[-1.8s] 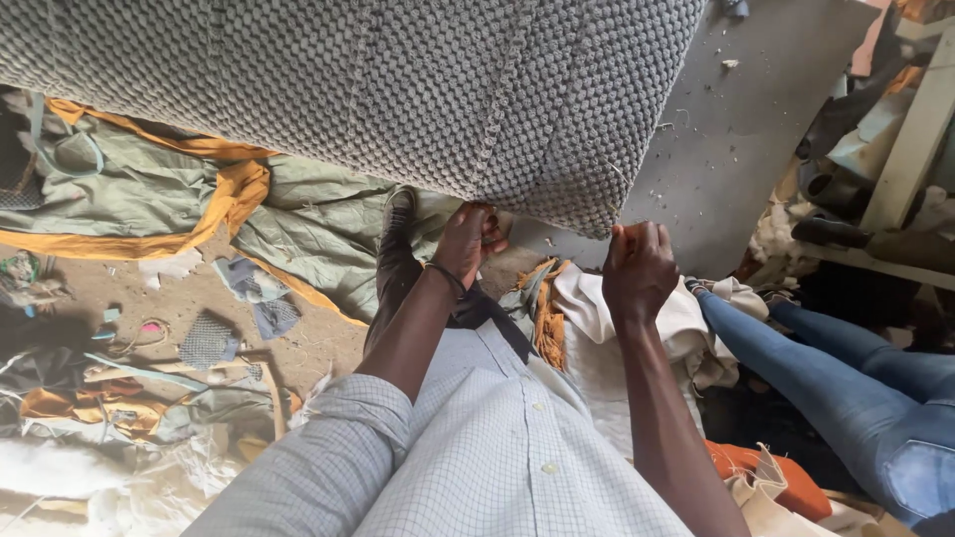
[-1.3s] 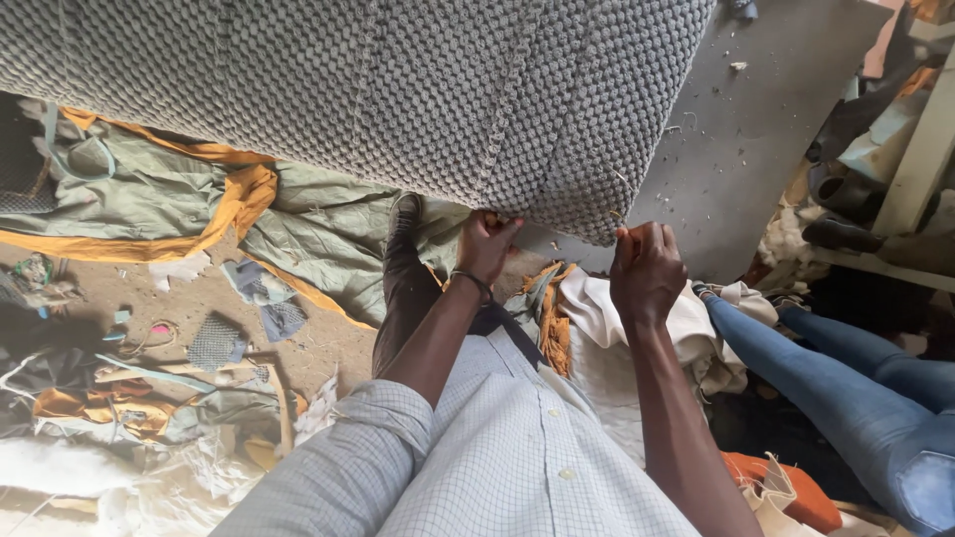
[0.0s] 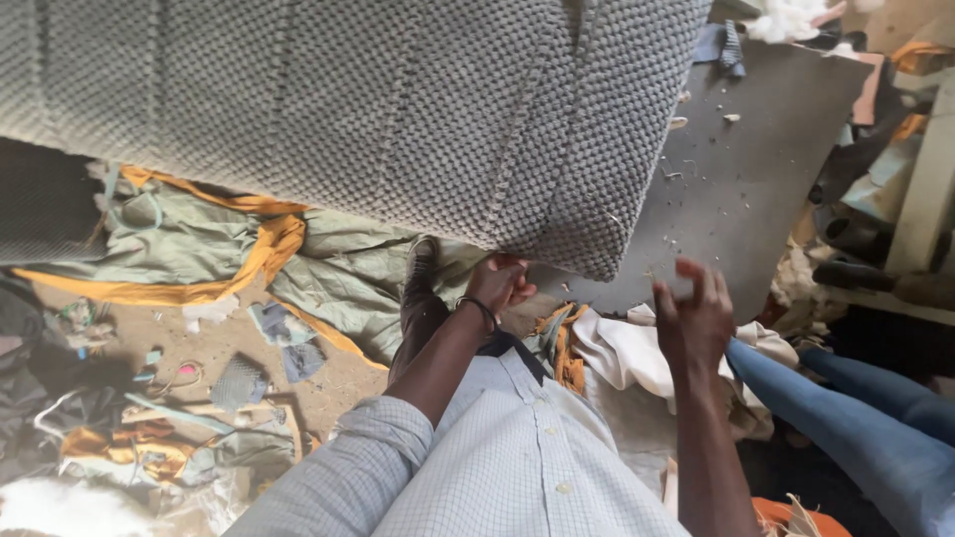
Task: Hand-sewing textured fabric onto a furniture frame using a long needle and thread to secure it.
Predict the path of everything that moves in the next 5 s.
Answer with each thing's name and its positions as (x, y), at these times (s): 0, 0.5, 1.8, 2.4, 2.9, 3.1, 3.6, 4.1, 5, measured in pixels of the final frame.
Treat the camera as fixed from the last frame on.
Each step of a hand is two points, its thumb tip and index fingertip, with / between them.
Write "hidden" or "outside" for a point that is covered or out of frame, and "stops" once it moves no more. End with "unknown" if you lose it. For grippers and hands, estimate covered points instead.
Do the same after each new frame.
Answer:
curved metal needle: (615, 221) hidden (241, 31) (498, 63) (332, 65) (291, 40) (327, 31) (370, 20) (247, 7)
long yellow thread: hidden hidden outside (315, 17) outside (326, 2) (307, 41) (312, 9) outside
left hand: (524, 267)/(523, 262) (437, 265)/(438, 264) outside (121, 3)/(142, 3) (228, 10)/(234, 20) (245, 24)/(244, 51) outside (259, 26)/(279, 10) outside
right hand: (663, 285)/(682, 264) (605, 206)/(619, 219) (206, 19)/outside (468, 30)/(467, 37) (267, 44)/(293, 3) (271, 63)/(271, 71) (395, 124)/(392, 121) (351, 52)/(354, 10) (254, 7)/(259, 4)

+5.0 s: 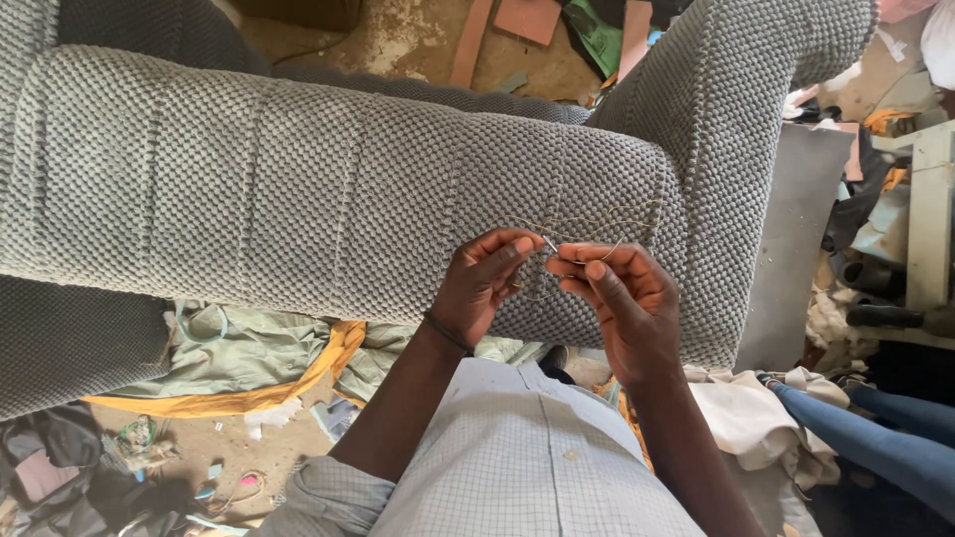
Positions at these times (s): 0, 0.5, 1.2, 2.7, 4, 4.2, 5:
long yellow thread: (582, 231) (576, 227) (573, 226) (575, 276) (437, 272) stops
left hand: (532, 242)/(543, 236) (530, 240)/(539, 233) (528, 238)/(537, 232) (501, 260)/(502, 268) (513, 270)/(509, 268) (515, 267)/(515, 266) (525, 272)/(526, 270)
right hand: (594, 265)/(581, 255) (586, 261)/(573, 253) (586, 260)/(573, 252) (730, 229)/(717, 234) (568, 275)/(551, 258) (536, 282)/(527, 249) (547, 257)/(549, 253)

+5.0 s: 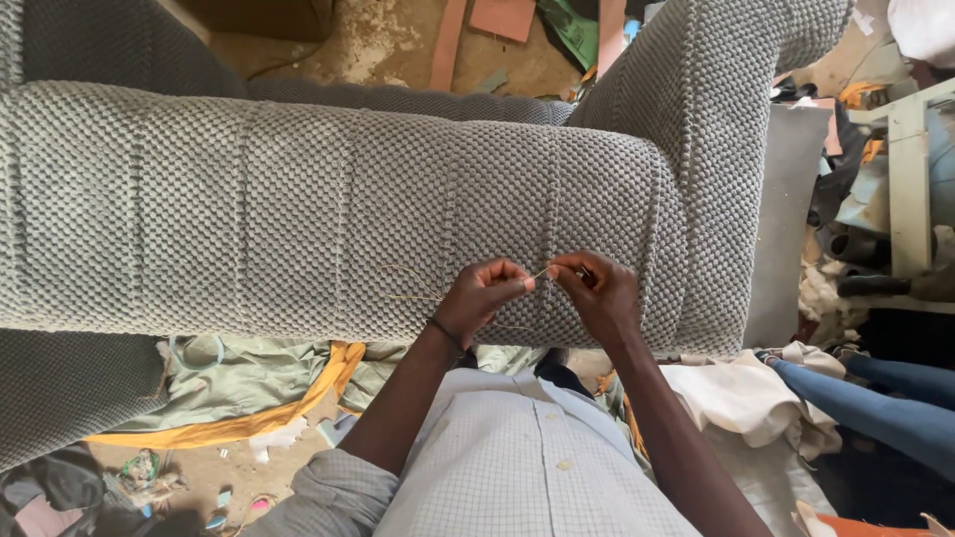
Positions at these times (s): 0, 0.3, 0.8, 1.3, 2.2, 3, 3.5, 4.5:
curved metal needle: hidden hidden hidden hidden hidden (737, 205) (721, 193) (676, 200)
long yellow thread: (448, 294) (441, 294) (445, 296) (441, 296) (455, 298) (546, 266) (574, 268) (555, 292)
left hand: (532, 282)/(532, 279) (541, 273)/(545, 264) (561, 297)/(563, 293) (555, 274)/(555, 272) (562, 286)/(558, 282) (703, 227)/(700, 190) (699, 202)/(694, 185) (671, 198)/(665, 182)
right hand: (552, 265)/(553, 260) (536, 291)/(532, 290) (559, 278)/(553, 278) (557, 272)/(551, 296) (596, 276)/(595, 273) (748, 201)/(745, 205) (734, 205)/(725, 208) (700, 224)/(692, 225)

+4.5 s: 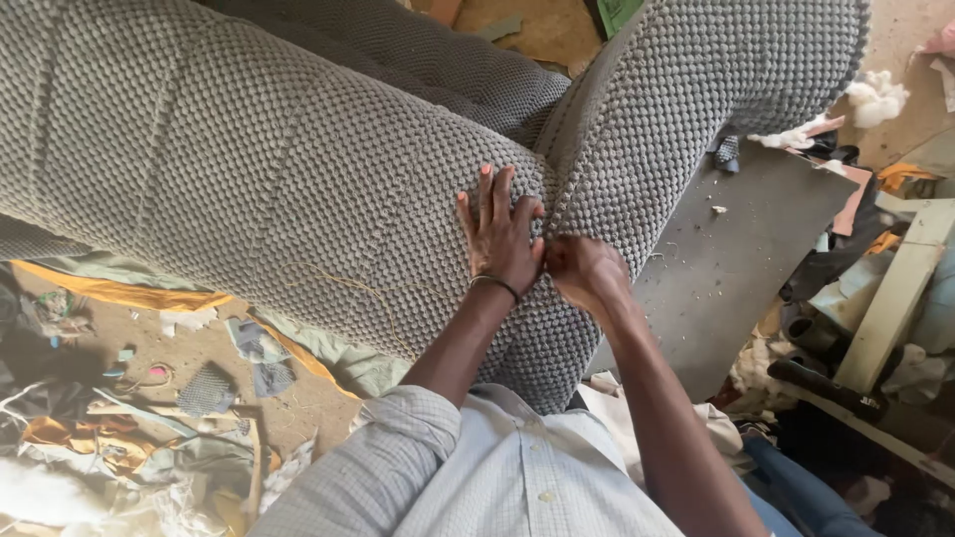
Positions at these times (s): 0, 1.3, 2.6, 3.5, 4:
left hand: (540, 234)/(535, 216) (530, 219)/(539, 200) (537, 218)/(540, 196) (544, 211)/(548, 198) (540, 204)/(547, 198)
right hand: (552, 274)/(555, 271) (543, 249)/(549, 235) (557, 259)/(552, 258) (544, 256)/(547, 252) (545, 262)/(547, 266)

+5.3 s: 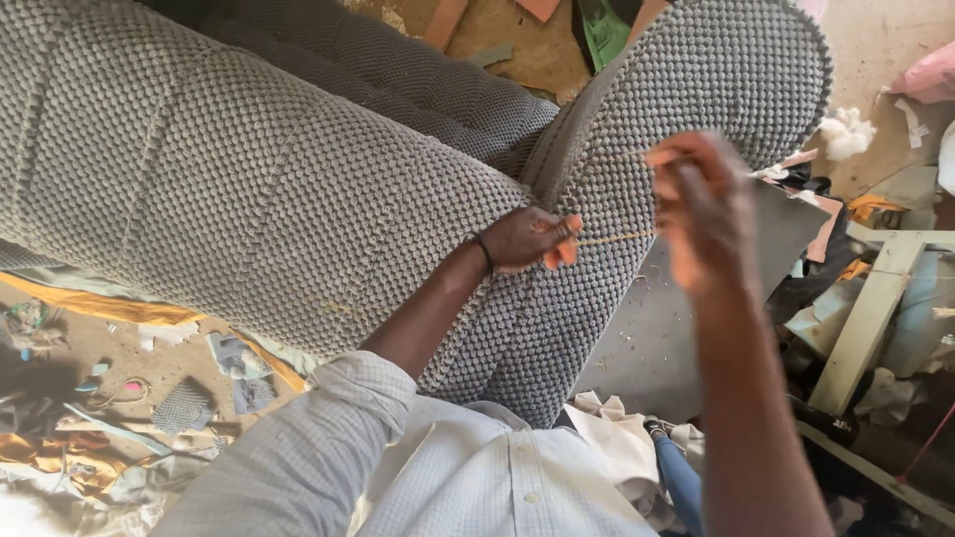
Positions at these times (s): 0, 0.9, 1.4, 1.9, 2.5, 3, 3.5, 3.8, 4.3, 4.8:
curved metal needle: hidden hidden hidden hidden hidden (571, 182) (599, 161) (548, 210) (537, 227) (542, 234)
long yellow thread: (612, 237) (556, 128) (540, 186) (545, 209) (619, 221) (554, 222) (559, 200) (537, 243) hidden hidden
left hand: (576, 220)/(571, 263) (569, 31)/(530, 39) (551, 86)/(503, 33) (520, 312)/(505, 264) (518, 300)/(492, 222) (533, 257)/(512, 197) (522, 248)/(520, 186) (519, 298)/(513, 270) (546, 286)/(530, 254) (544, 284)/(533, 258)
right hand: (665, 154)/(653, 152) (613, 187)/(615, 163) (676, 92)/(657, 99) (556, 232)/(558, 223) (542, 226)/(539, 228) (579, 172)/(580, 172) (590, 166)/(592, 158) (565, 211)/(554, 200) (546, 214)/(548, 204) (557, 213)/(547, 212)

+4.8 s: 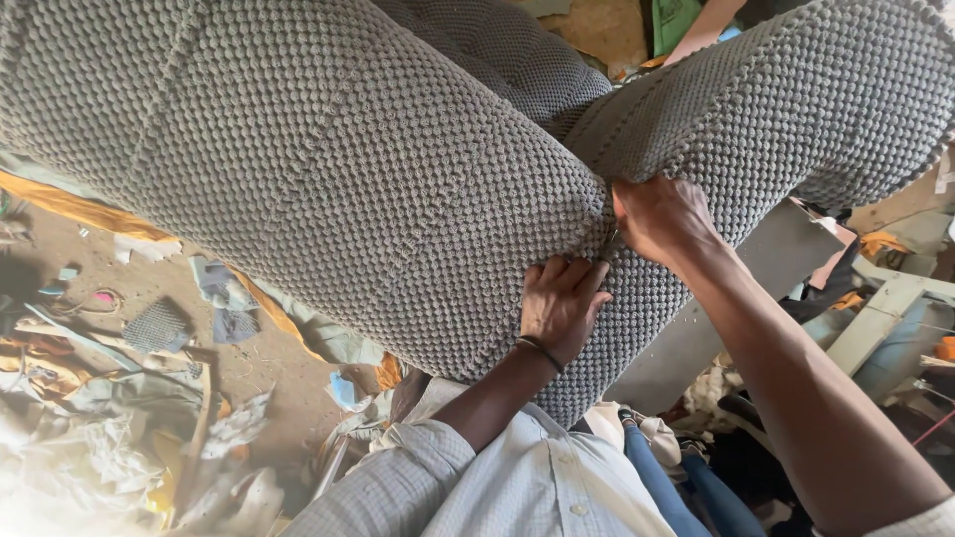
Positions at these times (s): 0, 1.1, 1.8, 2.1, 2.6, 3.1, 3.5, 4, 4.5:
curved metal needle: (612, 239) hidden (581, 290) (668, 306) (642, 276) (623, 253) (615, 245) hidden hidden
long yellow thread: hidden hidden hidden (647, 233) (628, 312) (544, 328) (541, 332) (574, 347) (592, 308)
left hand: (609, 296)/(604, 267) (610, 297)/(607, 272) (582, 274)/(585, 268) (647, 294)/(657, 294) (517, 271)/(484, 288) (499, 392)/(471, 387) (504, 405)/(482, 400) (545, 432)/(527, 423) (582, 273)/(578, 263)
right hand: (636, 220)/(622, 215) (622, 234)/(612, 227) (590, 292)/(583, 280) (691, 321)/(660, 316) (791, 317)/(785, 307) (638, 253)/(633, 249) (629, 243)/(622, 239) (618, 252)/(617, 246) (627, 256)/(609, 247)

